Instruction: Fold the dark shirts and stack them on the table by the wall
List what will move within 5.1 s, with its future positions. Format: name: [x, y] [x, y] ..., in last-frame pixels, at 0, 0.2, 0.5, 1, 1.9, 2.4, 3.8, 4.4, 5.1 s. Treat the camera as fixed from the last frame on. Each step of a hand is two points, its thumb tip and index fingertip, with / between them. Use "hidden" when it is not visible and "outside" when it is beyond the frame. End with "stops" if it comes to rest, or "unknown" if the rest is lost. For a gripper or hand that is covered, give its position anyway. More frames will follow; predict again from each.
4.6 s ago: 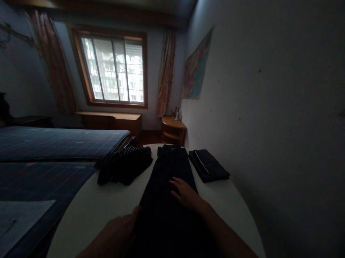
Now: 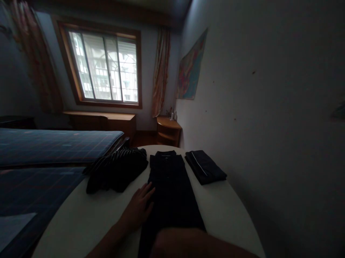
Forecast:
dark navy collared shirt: [170, 197] [171, 197] [171, 191] [170, 188] [168, 189] [169, 192] [169, 195] [169, 194] [168, 191]
left hand: [149, 202]/[155, 189] [149, 203]/[155, 189] [149, 204]/[155, 191] [148, 201]/[153, 194] [151, 204]/[158, 199] [165, 227]/[178, 225] [168, 229]/[182, 218] [179, 237]/[178, 233] [182, 242]/[180, 233]

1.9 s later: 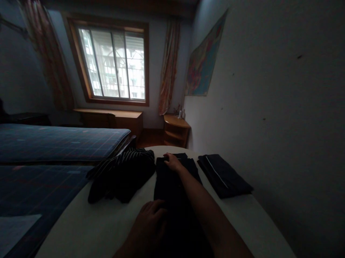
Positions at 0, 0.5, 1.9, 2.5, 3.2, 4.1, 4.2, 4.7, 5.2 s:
dark navy collared shirt: [179, 201] [181, 207] [182, 210] [181, 209] [179, 204] [180, 202] [180, 201] [180, 204] [181, 206]
left hand: [161, 220]/[169, 214] outside outside/[200, 247] outside outside [181, 251]/[185, 222] [179, 255]/[184, 220] outside/[190, 224] [174, 237]/[181, 220]
right hand: [165, 162]/[163, 156] [171, 187]/[174, 183] [185, 193]/[177, 190] [187, 183]/[180, 180] [182, 168]/[184, 168] [154, 180]/[155, 170] [153, 177]/[156, 168] [161, 181]/[165, 169] [169, 185]/[171, 175]

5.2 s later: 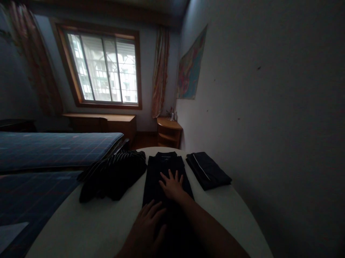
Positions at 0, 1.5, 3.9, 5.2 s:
dark navy collared shirt: [169, 199] [169, 210] [169, 207] [168, 219]
left hand: [161, 226]/[168, 210] outside/[167, 250] outside [131, 254]/[139, 238]
right hand: [159, 182]/[161, 173] outside outside outside

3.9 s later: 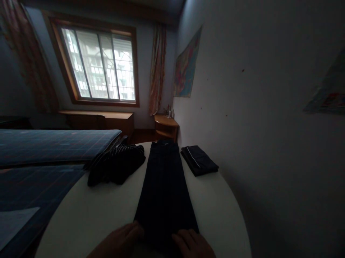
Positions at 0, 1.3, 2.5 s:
dark navy collared shirt: [165, 188] [163, 192] [164, 179]
left hand: [137, 246]/[147, 241] [136, 214]/[141, 208] [151, 161]/[146, 156]
right hand: [179, 239]/[174, 235] [194, 224]/[186, 221] [180, 163]/[178, 156]

